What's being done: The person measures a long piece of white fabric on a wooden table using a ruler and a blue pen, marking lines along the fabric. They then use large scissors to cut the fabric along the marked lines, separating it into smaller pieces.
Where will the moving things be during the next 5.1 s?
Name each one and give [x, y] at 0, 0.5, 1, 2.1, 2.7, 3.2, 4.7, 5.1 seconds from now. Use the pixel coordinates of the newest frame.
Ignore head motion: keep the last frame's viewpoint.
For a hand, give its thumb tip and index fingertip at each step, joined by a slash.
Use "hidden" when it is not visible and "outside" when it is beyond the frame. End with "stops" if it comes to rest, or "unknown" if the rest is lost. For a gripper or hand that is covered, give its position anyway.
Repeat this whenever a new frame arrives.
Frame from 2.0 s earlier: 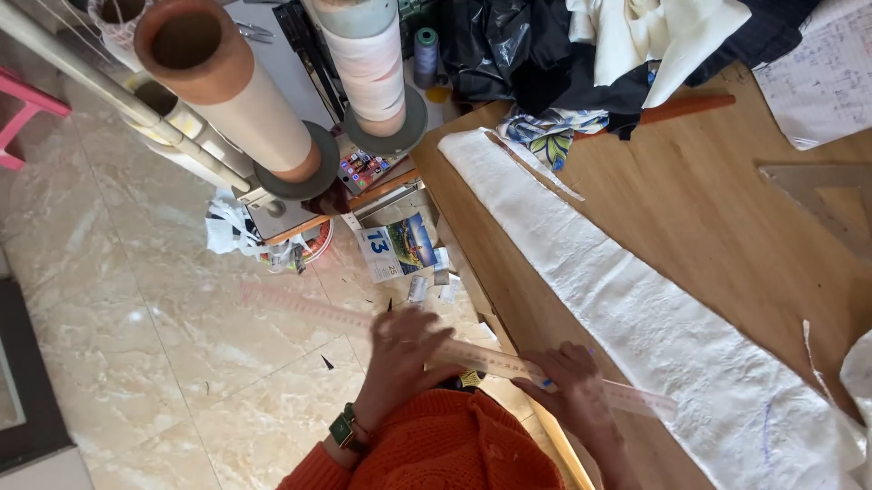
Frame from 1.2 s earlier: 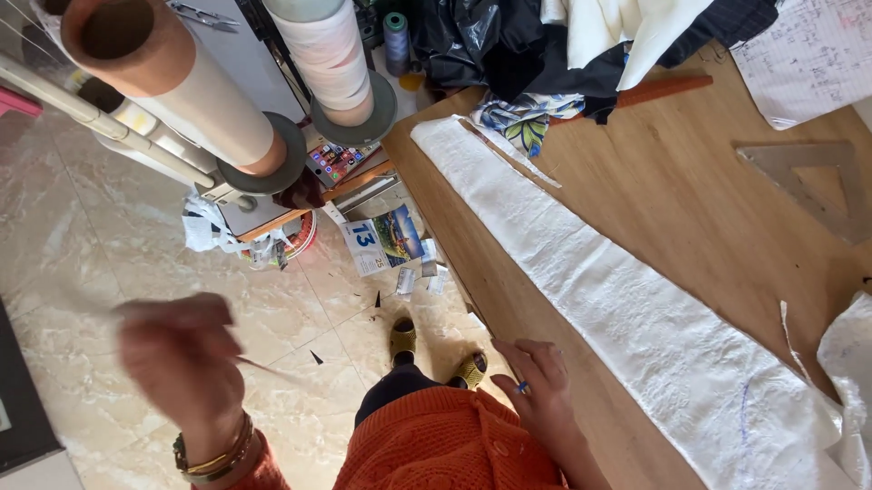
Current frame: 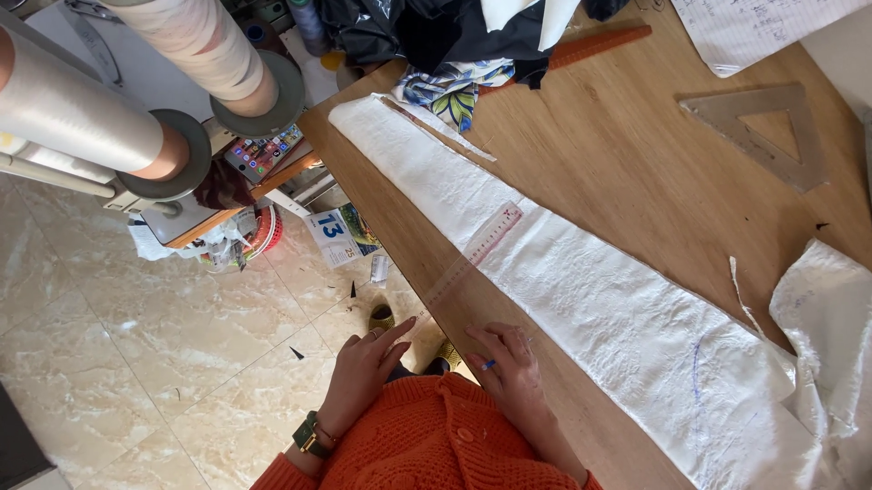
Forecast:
long clear ruler with red markings: [384, 351] [371, 342] [364, 339] [366, 337] [375, 328] [387, 315] [370, 334] [374, 331]
blue pen: [490, 363] [489, 363] [487, 360] [482, 357] [478, 356] [473, 352] [482, 347] [536, 219]
left hand: [406, 346]/[412, 319] [392, 332]/[399, 306] [384, 329]/[392, 302] [386, 330]/[395, 304] [389, 332]/[396, 305] [381, 334]/[388, 308] [387, 334]/[391, 309] [388, 334]/[391, 311]
right hand: [474, 352]/[470, 331] [470, 353]/[467, 333] [471, 352]/[467, 333] [467, 352]/[463, 334] [461, 354]/[460, 334] [462, 348]/[462, 333] [476, 347]/[464, 327] [552, 224]/[536, 217]

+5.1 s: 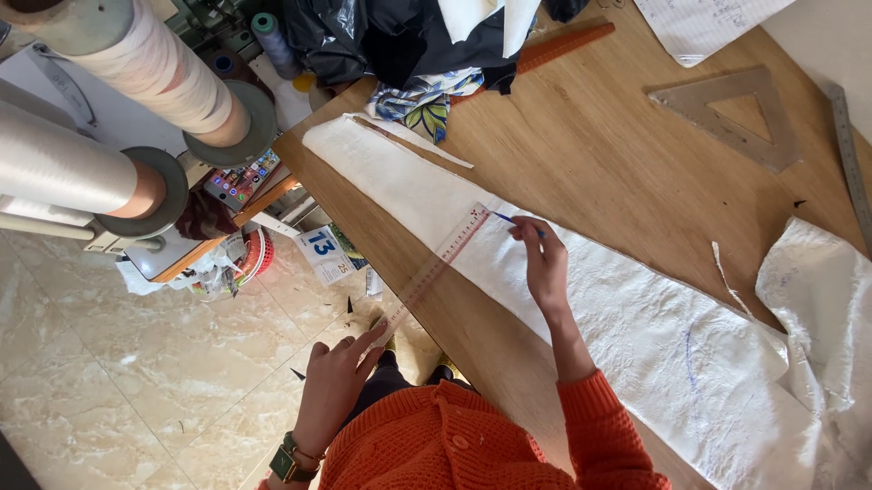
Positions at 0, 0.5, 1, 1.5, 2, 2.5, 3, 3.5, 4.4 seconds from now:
long clear ruler with red markings: [365, 347] [364, 345] [346, 261] [425, 296] [359, 348] [357, 354] [357, 350] [359, 351] [367, 346]
blue pen: [515, 222] [529, 232] [550, 348] [534, 386] [496, 368] [491, 358] stops
left hand: [379, 349]/[380, 325] [380, 348]/[382, 321] [347, 283]/[348, 251] [438, 301]/[448, 271] [375, 350]/[377, 321] [372, 354]/[373, 330] [372, 356]/[373, 329] [373, 352]/[373, 323] [379, 349]/[381, 323]
right hand: [531, 226]/[515, 220] [520, 222]/[508, 223] [541, 344]/[531, 333] [529, 377]/[520, 358] [491, 359]/[476, 344] [487, 351]/[471, 337] [485, 349]/[469, 336] stops

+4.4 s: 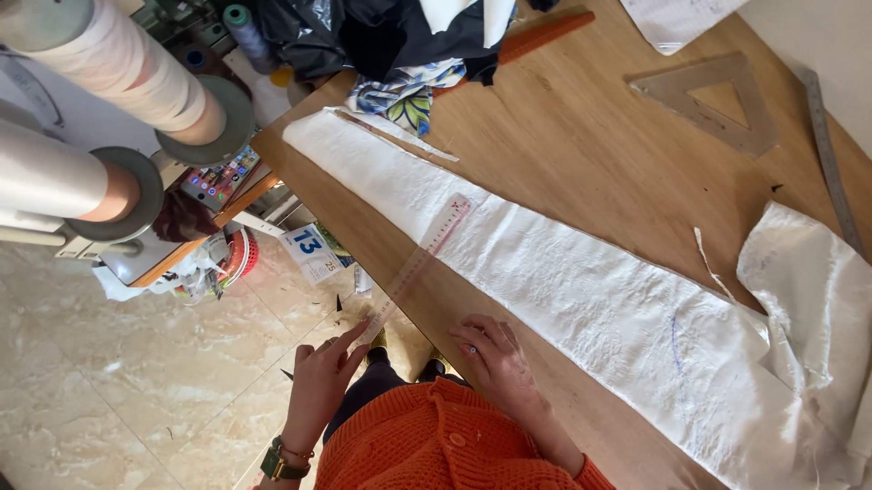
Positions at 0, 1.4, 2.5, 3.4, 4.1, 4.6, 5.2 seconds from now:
long clear ruler with red markings: [354, 346] [349, 346] [357, 340] [361, 344] [350, 350] [352, 349] [238, 227]
blue pen: [473, 350] [524, 234] [500, 361] [490, 363] [486, 362] [485, 361] [500, 361]
left hand: [366, 348]/[367, 321] [363, 347]/[365, 320] [361, 350]/[362, 323] [364, 348]/[365, 321] [365, 349]/[365, 324] [362, 349]/[363, 323] [239, 232]/[259, 251]
right hand: [467, 343]/[453, 333] [544, 247]/[525, 236] [490, 354]/[477, 345] [480, 357]/[468, 348] [477, 358]/[465, 351] [476, 357]/[464, 349] [447, 369]/[462, 329]

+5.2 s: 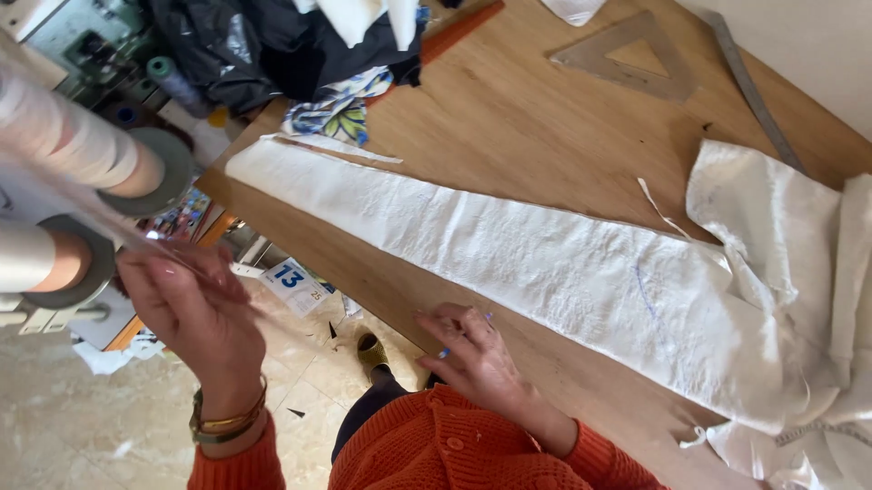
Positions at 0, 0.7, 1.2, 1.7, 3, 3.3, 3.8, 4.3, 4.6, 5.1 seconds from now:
long clear ruler with red markings: [157, 252] [545, 259] [542, 248] [536, 245] stops
blue pen: [463, 338] [665, 291] [670, 286] [708, 306] [449, 196] [445, 195] [646, 262] [699, 267] [669, 257] [648, 253]
left hand: [157, 255]/[187, 272] [467, 251]/[458, 242] [447, 245]/[433, 216] [448, 246]/[437, 213] [454, 249]/[436, 216] [475, 272]/[457, 228] [473, 271]/[462, 223] stops
right hand: [417, 357]/[419, 315] [611, 294]/[616, 280] [615, 290]/[633, 266] [651, 295]/[670, 280] [450, 190]/[441, 193] [444, 188]/[435, 193] [647, 250]/[636, 254] [694, 262]/[681, 257] [690, 244]/[666, 252] [666, 236]/[644, 249]

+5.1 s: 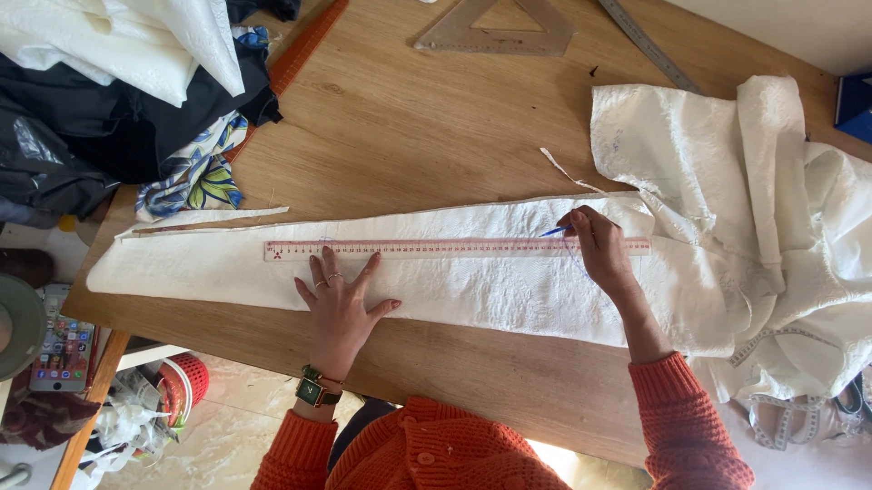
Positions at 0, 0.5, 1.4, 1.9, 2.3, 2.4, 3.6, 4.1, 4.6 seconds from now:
long clear ruler with red markings: [456, 248] [462, 254] outside [163, 427] [264, 439] [264, 441] [284, 432] stops
blue pen: [563, 229] hidden hidden [430, 368] stops
left hand: [402, 300]/[375, 254] [385, 294]/[359, 250] outside [182, 408]/[176, 394] [292, 385]/[288, 362] [291, 386]/[286, 364] [303, 380]/[294, 360] stops
right hand: [573, 209]/[559, 224] [529, 270]/[534, 237] [393, 410]/[382, 398] [392, 415]/[384, 407] [396, 409]/[387, 402] [391, 413]/[384, 403] stops

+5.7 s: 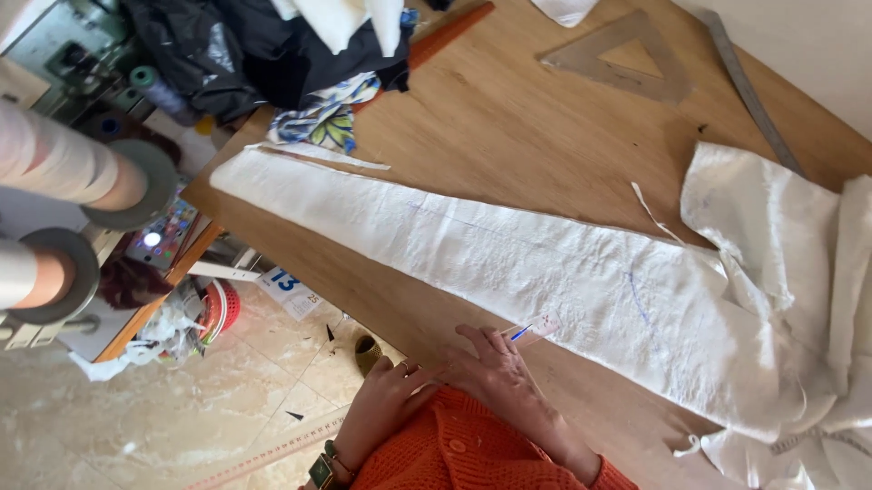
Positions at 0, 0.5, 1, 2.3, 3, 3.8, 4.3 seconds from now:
long clear ruler with red markings: [381, 406] [423, 381] [384, 333] [364, 261] [367, 262] [424, 301] [430, 328]
blue pen: [519, 333] [529, 336] [600, 302] [435, 211] [414, 242] [452, 312] [454, 344]
left hand: [434, 385]/[446, 364] [438, 385]/[448, 357] [383, 345]/[378, 344] [368, 275]/[374, 243] [368, 272]/[372, 244] [411, 329]/[422, 299] [362, 380]/[368, 378]
right hand: [445, 378]/[442, 350] [460, 373]/[459, 349] [526, 316]/[526, 291] [443, 213]/[433, 207] [417, 252]/[409, 244] [443, 313]/[436, 292] [462, 321]/[450, 311]

